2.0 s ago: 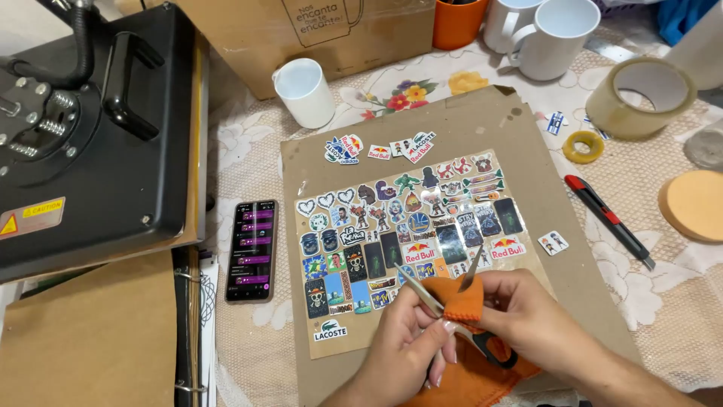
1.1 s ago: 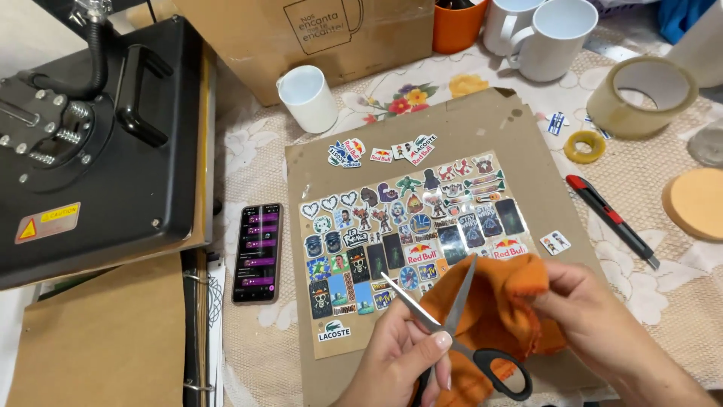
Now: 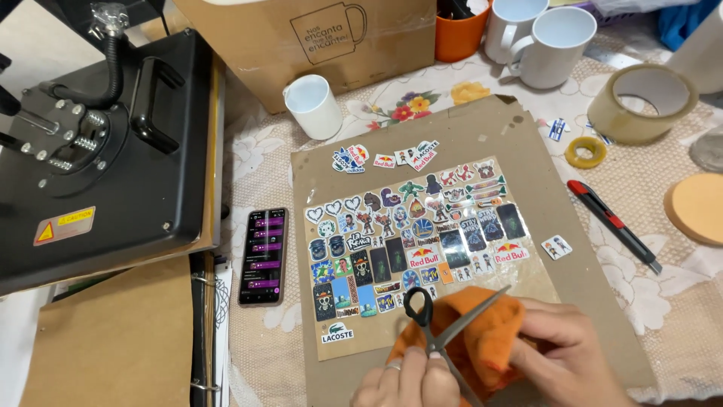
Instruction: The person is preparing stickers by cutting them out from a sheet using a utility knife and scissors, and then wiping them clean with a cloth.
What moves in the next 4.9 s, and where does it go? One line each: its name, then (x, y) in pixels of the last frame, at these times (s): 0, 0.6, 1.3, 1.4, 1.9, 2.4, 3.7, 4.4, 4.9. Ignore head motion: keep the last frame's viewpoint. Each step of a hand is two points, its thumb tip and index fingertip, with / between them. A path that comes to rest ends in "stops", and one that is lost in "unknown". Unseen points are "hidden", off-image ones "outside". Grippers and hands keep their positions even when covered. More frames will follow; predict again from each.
black-handled scissors: (436, 344) (439, 325) (396, 255) (397, 255) (421, 255) (424, 277) (417, 275) (430, 289) (409, 263)
orange cloth: (480, 333) (486, 324) (449, 323) (442, 329) (452, 332) (425, 358) (552, 357) (449, 348) (509, 288)
left hand: (452, 358)/(439, 375) (434, 326)/(438, 354) (391, 269)/(382, 268) (389, 275)/(381, 269) (417, 289)/(403, 284) (432, 283)/(432, 276) (418, 264)/(419, 268) (443, 279)/(442, 296) (412, 264)/(405, 262)
right hand: (492, 333)/(497, 351) (482, 299)/(476, 298) (484, 320)/(469, 311) (474, 322)/(461, 317) (428, 279)/(413, 283) (442, 297)/(428, 302) (416, 324)/(413, 298) (470, 319)/(466, 311) unknown

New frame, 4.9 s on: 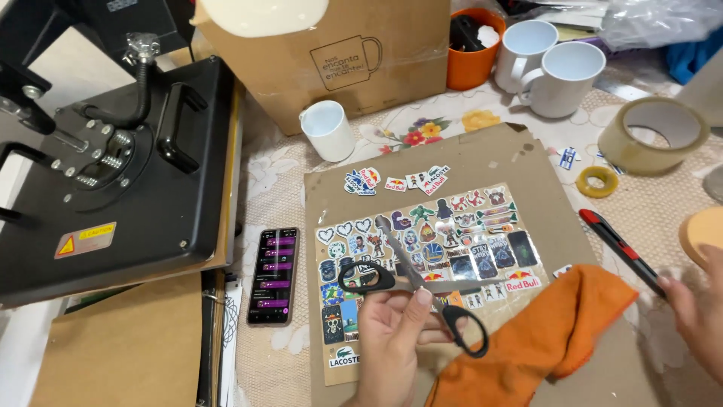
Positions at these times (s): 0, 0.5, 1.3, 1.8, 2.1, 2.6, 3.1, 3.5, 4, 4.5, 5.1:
black-handled scissors: (420, 291) (428, 297) (427, 287) (445, 293) (466, 301) (449, 303) (453, 294) (467, 277) (464, 274) (462, 295) (453, 314)
red and black utility knife: hidden hidden (536, 275) (553, 270) (574, 260) (534, 249) (472, 210) (502, 196) (540, 205) (507, 216) (464, 247)
left hand: (423, 292)/(415, 289) (430, 300)/(428, 294) (416, 285)/(423, 283) (423, 297)/(440, 280) (428, 295)/(465, 283) (455, 298)/(451, 278) (458, 298)/(453, 280) (445, 301)/(456, 267) (405, 291)/(461, 269) (447, 297)/(476, 303) (458, 295)/(449, 292)

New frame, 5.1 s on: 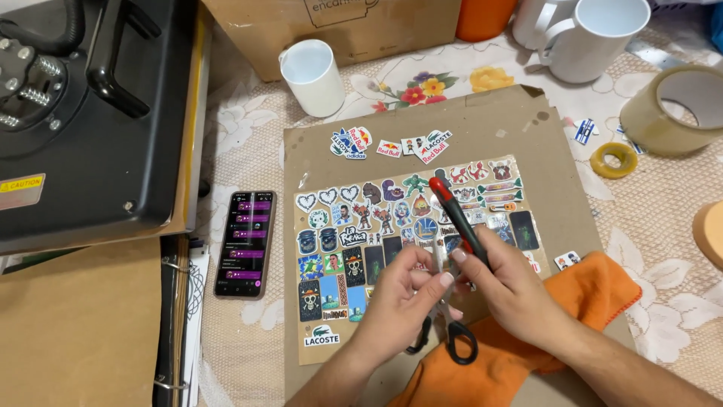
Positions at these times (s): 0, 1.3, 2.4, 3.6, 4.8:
red and black utility knife: (460, 224) (568, 249) (546, 256) (547, 257) (551, 250)
left hand: (449, 278)/(439, 274) (447, 283)/(457, 279) (452, 289)/(451, 305) stops
right hand: (459, 253)/(464, 269) (502, 260)/(495, 254) (493, 268)/(484, 267) (492, 265)/(485, 262) (493, 262)/(486, 264)

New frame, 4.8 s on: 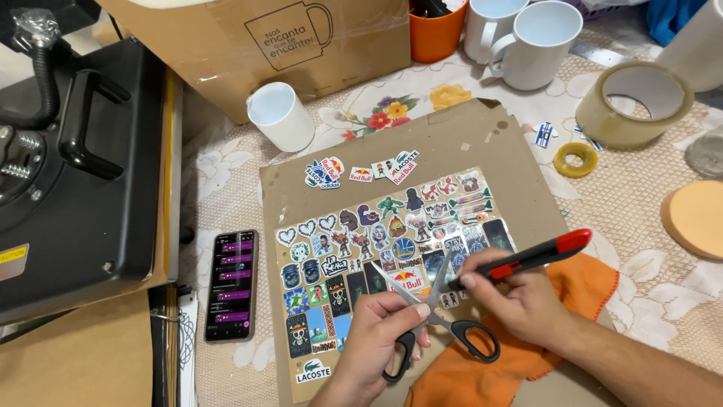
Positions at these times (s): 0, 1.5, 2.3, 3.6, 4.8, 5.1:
black-handled scissors: (429, 312) (430, 318) (433, 315) (432, 311) (436, 323) (435, 325)
red and black utility knife: (522, 260) (552, 249) (504, 272) (507, 265) (569, 385) (522, 381)
left hand: (429, 309)/(431, 322) (430, 312)/(436, 322) (429, 308)/(432, 318) (429, 307)/(432, 315) (436, 321)/(442, 326) (436, 324)/(444, 319)
right hand: (468, 279)/(463, 281) (487, 259)/(479, 257) (458, 288)/(451, 288) (460, 285)/(454, 284) (507, 365)/(504, 345) (458, 353)/(464, 341)

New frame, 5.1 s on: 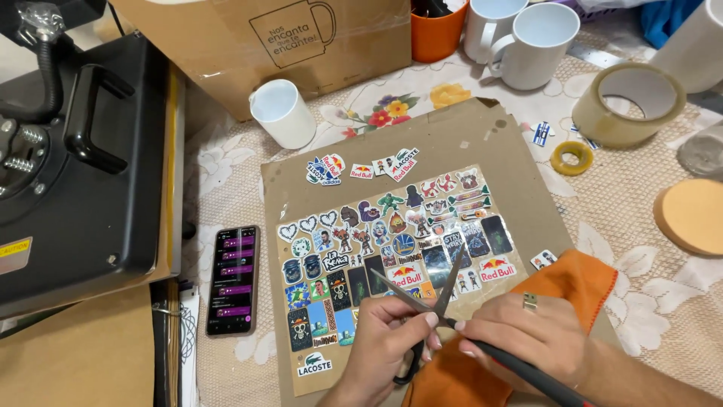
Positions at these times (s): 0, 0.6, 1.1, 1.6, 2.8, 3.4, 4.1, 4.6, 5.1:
black-handled scissors: (436, 317) (437, 313) (438, 314) (434, 308) (437, 311) (437, 310) (445, 315) (450, 310) (438, 320)
red and black utility knife: (522, 366) (504, 364) (491, 366) (478, 367) (525, 234) (518, 245) (559, 247) (586, 248) (586, 248)
clear bottle with green label: (703, 153) (703, 153) (703, 153) (703, 153) (703, 153) (703, 153) hidden hidden outside
left hand: (436, 316)/(444, 310) (437, 314)/(444, 307) (438, 312)/(444, 313) (435, 307)/(438, 318) (438, 308)/(440, 313) (437, 309)/(440, 312) (446, 312)/(448, 318) (449, 308)/(453, 310) (438, 316)/(439, 320)
right hand: (460, 340)/(466, 330) (458, 336)/(461, 325) (459, 336)/(461, 323) (452, 341)/(453, 331) (481, 255)/(471, 261) (475, 265)/(465, 271) unknown

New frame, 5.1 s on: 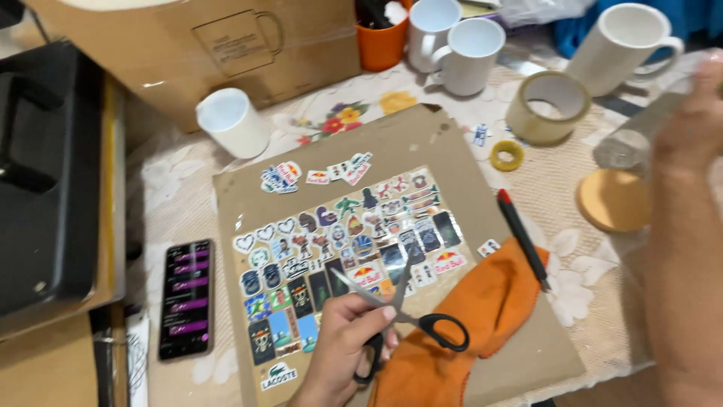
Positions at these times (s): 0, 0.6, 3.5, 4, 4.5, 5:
black-handled scissors: (395, 314) (392, 311) (406, 299) (393, 307) stops
green bottle cap: hidden outside hidden (707, 50) (721, 89) (573, 189)
clear bottle with green label: (636, 133) (648, 120) hidden (626, 115) (643, 109) (643, 109)
left hand: (395, 310)/(397, 314) (391, 307)/(397, 305) (404, 296)/(409, 294) (391, 304)/(397, 301) stops
right hand: (670, 107)/(706, 78) (709, 38)/outside unknown

